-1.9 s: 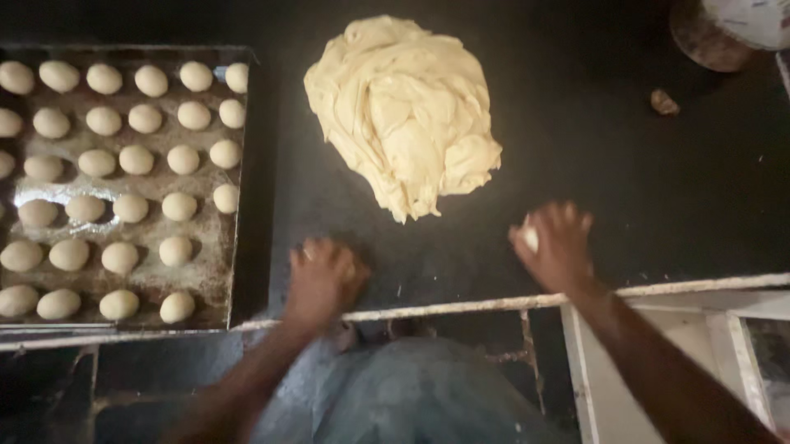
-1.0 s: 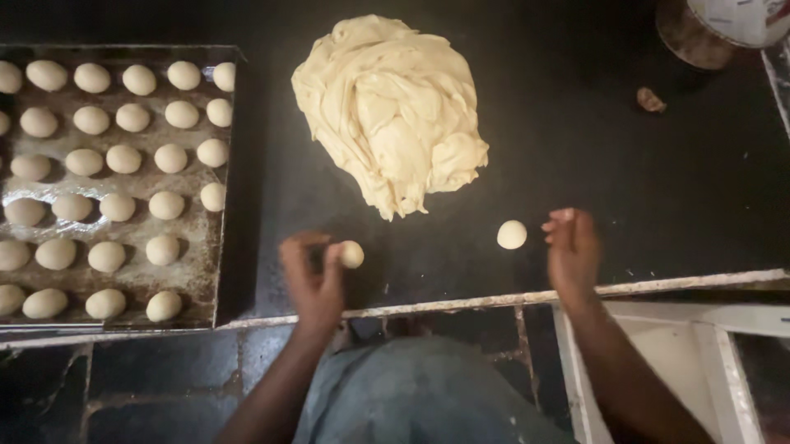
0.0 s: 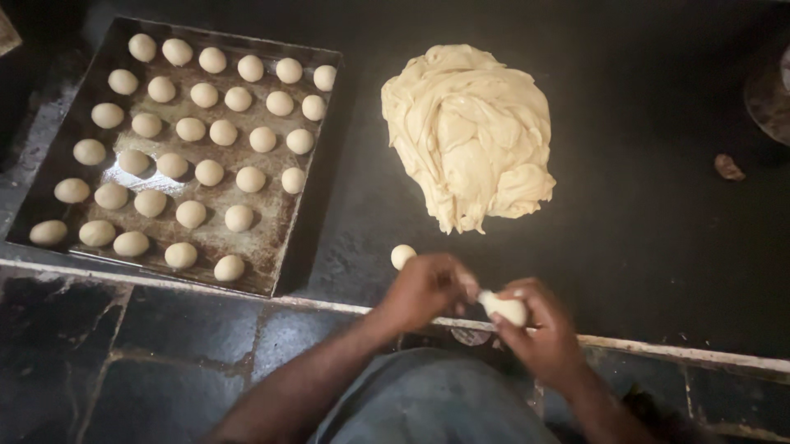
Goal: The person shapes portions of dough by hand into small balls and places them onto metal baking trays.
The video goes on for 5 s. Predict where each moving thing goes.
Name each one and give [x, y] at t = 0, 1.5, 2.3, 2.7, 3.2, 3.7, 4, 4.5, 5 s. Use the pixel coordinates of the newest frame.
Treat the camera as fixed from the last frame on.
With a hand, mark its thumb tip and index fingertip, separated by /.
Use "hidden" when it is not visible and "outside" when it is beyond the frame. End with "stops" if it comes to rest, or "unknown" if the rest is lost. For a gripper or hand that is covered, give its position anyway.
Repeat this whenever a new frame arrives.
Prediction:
small dough ball: [402, 257] hidden hidden [404, 271] [353, 273] [384, 258] [393, 278] hidden hidden
small dough ball: [507, 311] [559, 292] [530, 266] [527, 266] [492, 233] [557, 266] [553, 280] [546, 306] [555, 290]
left hand: [470, 283]/[468, 283] [399, 269]/[394, 250] [446, 263]/[433, 259] [408, 279]/[412, 264] [362, 283]/[362, 262] [393, 265]/[391, 252] [402, 280]/[392, 269] [425, 298]/[425, 288] [419, 290]/[419, 277]
right hand: [500, 319]/[505, 303] [539, 291]/[554, 284] [538, 259]/[530, 252] [517, 272]/[525, 253] [482, 240]/[487, 217] [538, 266]/[555, 252] [499, 293]/[515, 283] [529, 300]/[544, 289] [536, 288]/[551, 281]

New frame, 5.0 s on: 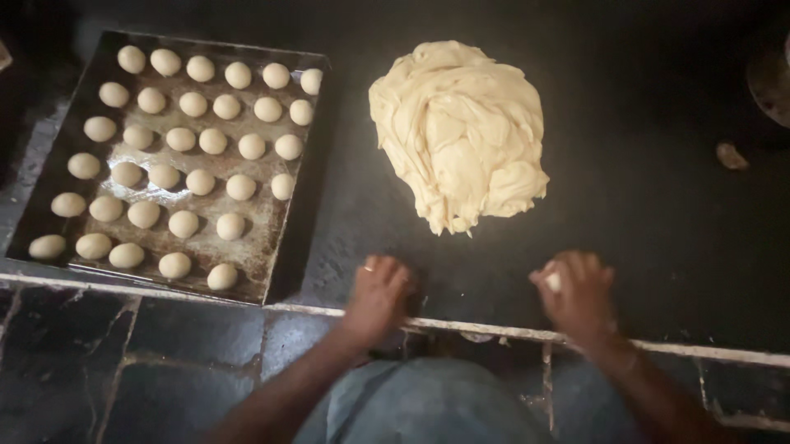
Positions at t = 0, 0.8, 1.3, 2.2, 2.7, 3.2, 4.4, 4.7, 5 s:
small dough ball: hidden [415, 258] [361, 283] [139, 272] [189, 265] [181, 271] [192, 169] [176, 58] [173, 50]
small dough ball: [553, 280] [569, 252] [558, 257] [204, 272] [230, 280] [235, 282] [236, 173] [215, 63] [208, 51]
dark metal baking tray with rows of dough balls: [178, 162] [178, 162] [178, 162] [178, 162] [178, 162] [178, 162] [132, 78] outside outside
left hand: [412, 288]/[412, 275] [422, 269]/[412, 236] [388, 292]/[377, 270] [177, 277]/[170, 258] [217, 274]/[217, 261] [210, 273]/[206, 262] [105, 194]/[106, 176] [90, 61]/[105, 54] [89, 46]/[109, 43]
right hand: [534, 278]/[549, 271] [548, 259]/[568, 232] [541, 269]/[554, 245] [254, 216]/[259, 213] [246, 281]/[248, 271] [250, 249]/[254, 244] [288, 194]/[297, 152] [266, 80]/[275, 55] [275, 69]/[299, 61]

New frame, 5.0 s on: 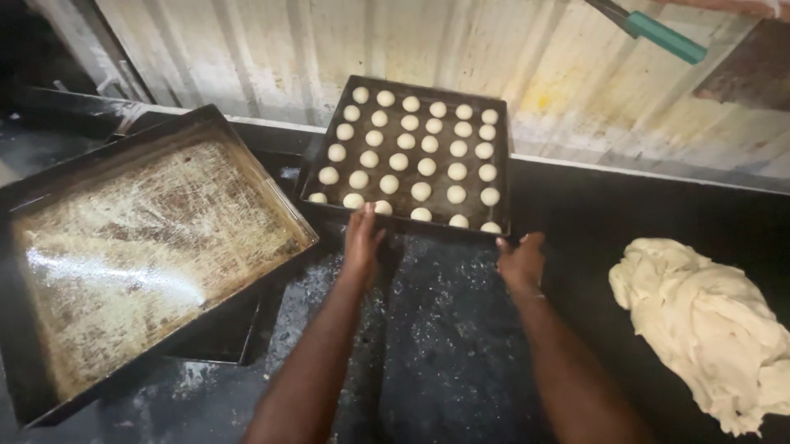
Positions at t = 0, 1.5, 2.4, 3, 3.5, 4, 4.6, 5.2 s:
greased baking tray with worn pale bottom: [142, 257] [258, 308] [432, 376] stops
left hand: [368, 208]/[370, 205] outside [243, 432]/[227, 423] [515, 382]/[465, 333] [418, 338]/[368, 309] [571, 352]/[572, 334] outside/[770, 436] outside
right hand: [500, 240]/[524, 238] [540, 289]/[535, 288] outside/[571, 427] [662, 441]/[660, 428] outside outside outside outside

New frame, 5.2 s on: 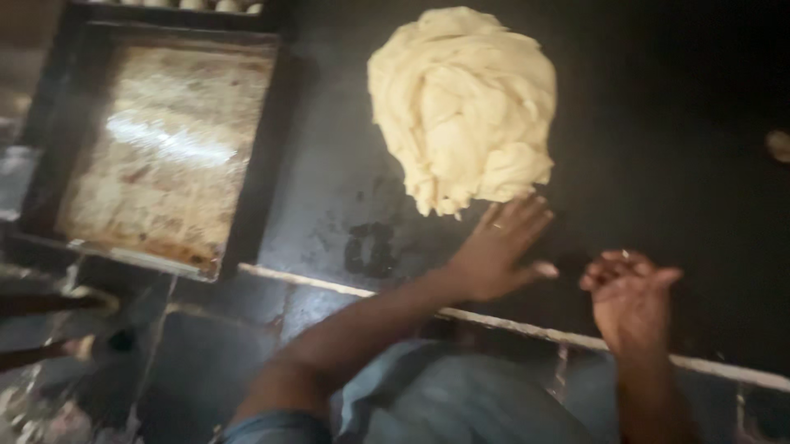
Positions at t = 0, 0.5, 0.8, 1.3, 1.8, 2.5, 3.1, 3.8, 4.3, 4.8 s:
small dough ball: hidden hidden hidden hidden hidden hidden [518, 264] [575, 346] [558, 276] [446, 299]
left hand: [554, 273]/[550, 208] [545, 296]/[562, 235] [527, 321]/[553, 260] [411, 258]/[383, 197] [492, 260]/[513, 251] [391, 246]/[391, 240] [513, 292]/[546, 242] [482, 242]/[490, 231] [516, 297]/[544, 237] [445, 296]/[459, 298]
right hand: [677, 274]/[620, 266] [692, 254]/[619, 243] [762, 282]/[678, 261] [511, 249]/[554, 211] [569, 265]/[566, 216] [528, 203]/[581, 165] [511, 268]/[518, 242] [585, 358]/[573, 339] [533, 305]/[538, 282] [446, 301]/[439, 267]

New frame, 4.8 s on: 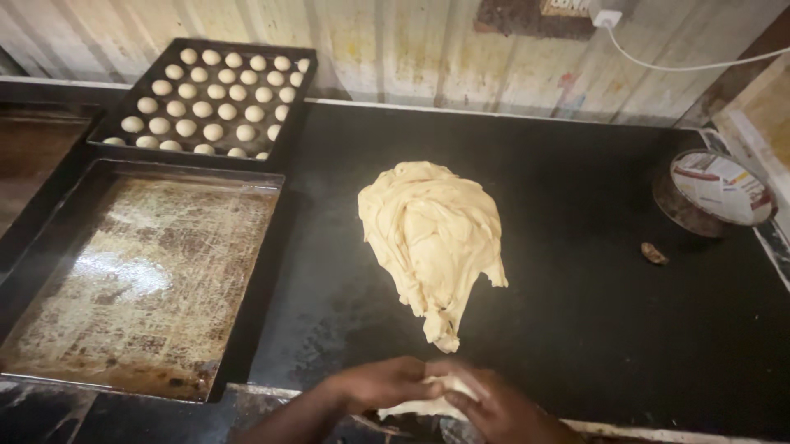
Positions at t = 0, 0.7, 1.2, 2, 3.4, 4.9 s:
small dough ball: hidden [383, 328] hidden hidden hidden [401, 368]
small dough ball: [444, 395] [532, 301] hidden hidden hidden [471, 398]
left hand: [444, 391]/[450, 398] [381, 330]/[382, 316] [397, 318]/[388, 312] [367, 307]/[341, 291] [359, 312]/[342, 303] [407, 371]/[405, 380]
right hand: [445, 397]/[434, 367] [527, 321]/[532, 307] [476, 314]/[482, 304] [525, 314]/[540, 312] [525, 320]/[537, 321] [459, 418]/[465, 409]

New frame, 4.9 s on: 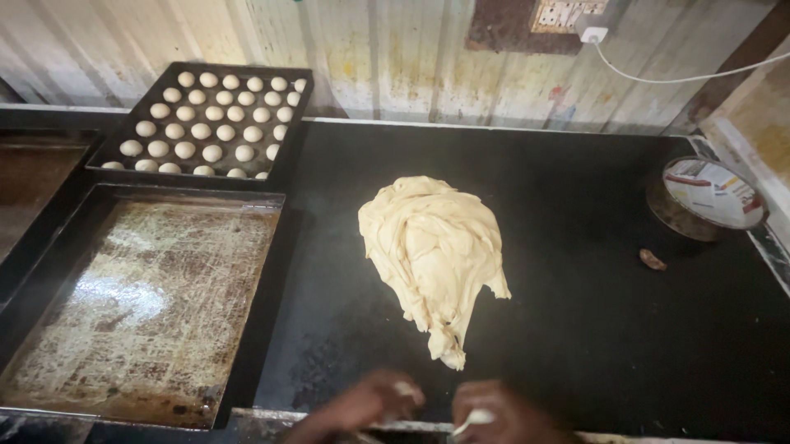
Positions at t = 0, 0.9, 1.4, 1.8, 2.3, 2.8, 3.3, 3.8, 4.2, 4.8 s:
small dough ball: [404, 390] [358, 378] hidden hidden hidden hidden hidden hidden [379, 401] [118, 406]
small dough ball: [476, 418] [528, 383] hidden hidden hidden [523, 418] [535, 397] [527, 367] [497, 389] [232, 354]
left hand: [410, 392]/[408, 402] [367, 370]/[355, 360] [392, 414]/[388, 399] [422, 409]/[409, 389] [396, 411]/[397, 389] [379, 403]/[383, 386] [367, 393]/[367, 372] [389, 388]/[389, 373] [387, 412]/[383, 397] [137, 405]/[125, 391]
right hand: [465, 440]/[470, 431] [519, 396]/[520, 384] [489, 409]/[498, 397] [469, 400]/[480, 395] [489, 404]/[497, 397] [504, 405]/[506, 390] [516, 394]/[521, 380] [556, 346]/[548, 341] [487, 402]/[484, 387] [241, 375]/[226, 339]

